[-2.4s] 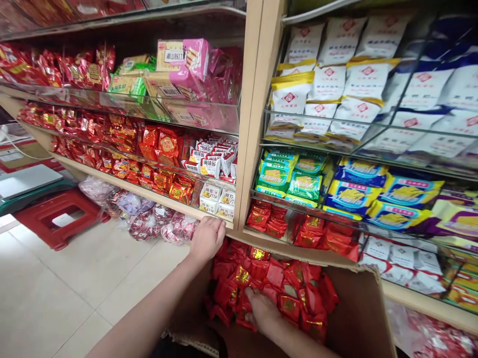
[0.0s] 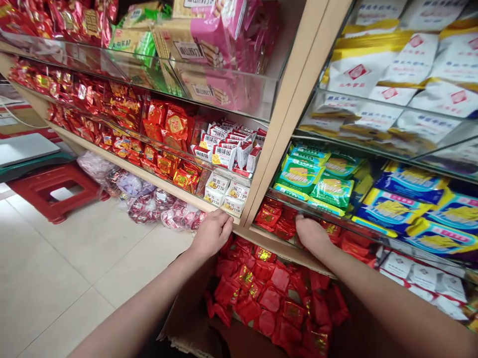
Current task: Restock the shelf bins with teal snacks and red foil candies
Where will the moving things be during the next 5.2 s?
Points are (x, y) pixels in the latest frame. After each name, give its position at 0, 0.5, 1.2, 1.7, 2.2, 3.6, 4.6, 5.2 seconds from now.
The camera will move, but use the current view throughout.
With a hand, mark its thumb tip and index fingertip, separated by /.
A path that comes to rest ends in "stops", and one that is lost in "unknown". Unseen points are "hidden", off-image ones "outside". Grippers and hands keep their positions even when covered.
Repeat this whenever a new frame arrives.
left hand: (231, 219)/(231, 228) (232, 220)/(232, 229) (231, 221)/(229, 230) (232, 219)/(231, 228) (294, 325)/(290, 286) (238, 222)/(240, 222) (236, 223)/(238, 223) (234, 221)/(236, 222)

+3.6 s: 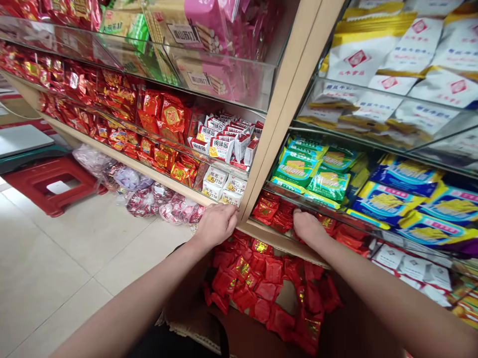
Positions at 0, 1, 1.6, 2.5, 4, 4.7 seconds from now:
red foil candy packet: hidden hidden hidden hidden (297, 296) (321, 253)
left hand: (235, 214)/(236, 214) (232, 215)/(234, 216) (230, 214)/(233, 214) (233, 212)/(235, 211) (297, 298)/(292, 268) (260, 241)/(266, 228)
right hand: (297, 220)/(296, 217) (279, 224)/(282, 221) unknown

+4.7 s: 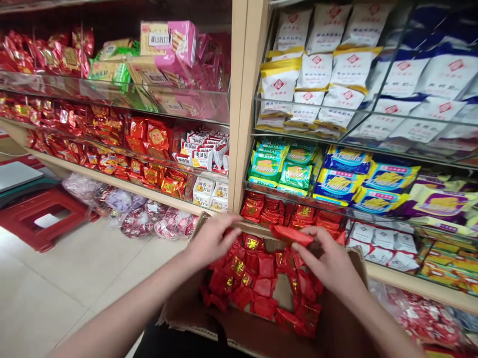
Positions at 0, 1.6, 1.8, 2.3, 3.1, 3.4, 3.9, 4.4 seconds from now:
left hand: (240, 232)/(244, 222) (219, 214)/(220, 220) (219, 213)/(219, 220) (219, 213)/(219, 219) (219, 209)/(221, 214) (224, 236)/(235, 226) (264, 259)/(269, 261) (263, 257)/(263, 272)

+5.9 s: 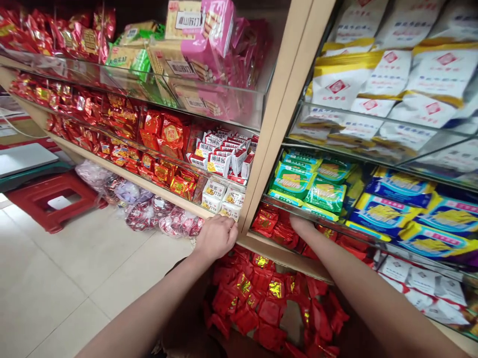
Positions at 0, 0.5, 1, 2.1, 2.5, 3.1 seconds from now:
left hand: (236, 224)/(232, 230) (235, 224)/(232, 232) (235, 222)/(231, 229) (259, 296)/(278, 294) (278, 289)/(274, 298) (280, 282)/(280, 298)
right hand: (282, 208)/(284, 203) (292, 196)/(285, 195) (283, 224)/(287, 219) unknown

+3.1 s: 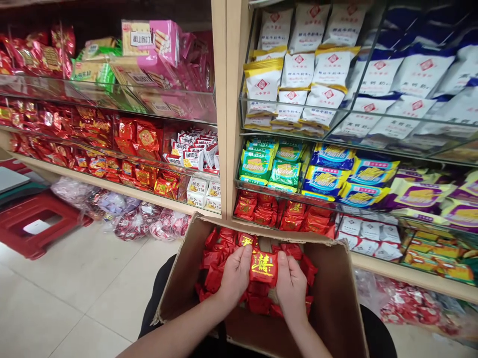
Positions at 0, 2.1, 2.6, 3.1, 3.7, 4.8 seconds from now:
left hand: (251, 248)/(253, 262) (210, 211)/(210, 219) (209, 211)/(210, 220) (208, 212)/(208, 221) (209, 212)/(210, 215) (254, 252)/(251, 253)
right hand: (281, 256)/(276, 268) (262, 196)/(262, 194) unknown

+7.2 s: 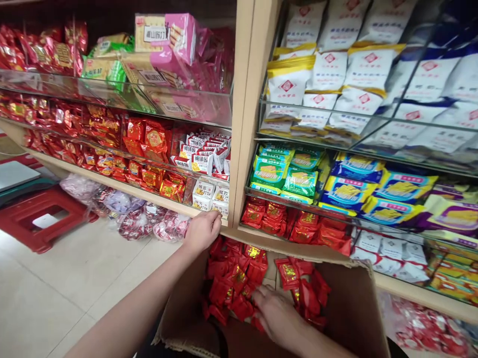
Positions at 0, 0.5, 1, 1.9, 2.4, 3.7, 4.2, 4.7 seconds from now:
red foil candy packet: hidden (259, 313) (263, 284) (270, 281) (277, 281) hidden hidden hidden
left hand: (219, 217)/(221, 220) (217, 217)/(223, 210) (247, 277)/(257, 260) (260, 259)/(275, 277) (278, 289)/(274, 254) (220, 222)/(224, 222) stops
right hand: (258, 317)/(248, 303) (267, 329)/(261, 308) (269, 292)/(263, 285) (286, 292)/(280, 285) (289, 278)/(282, 268) unknown

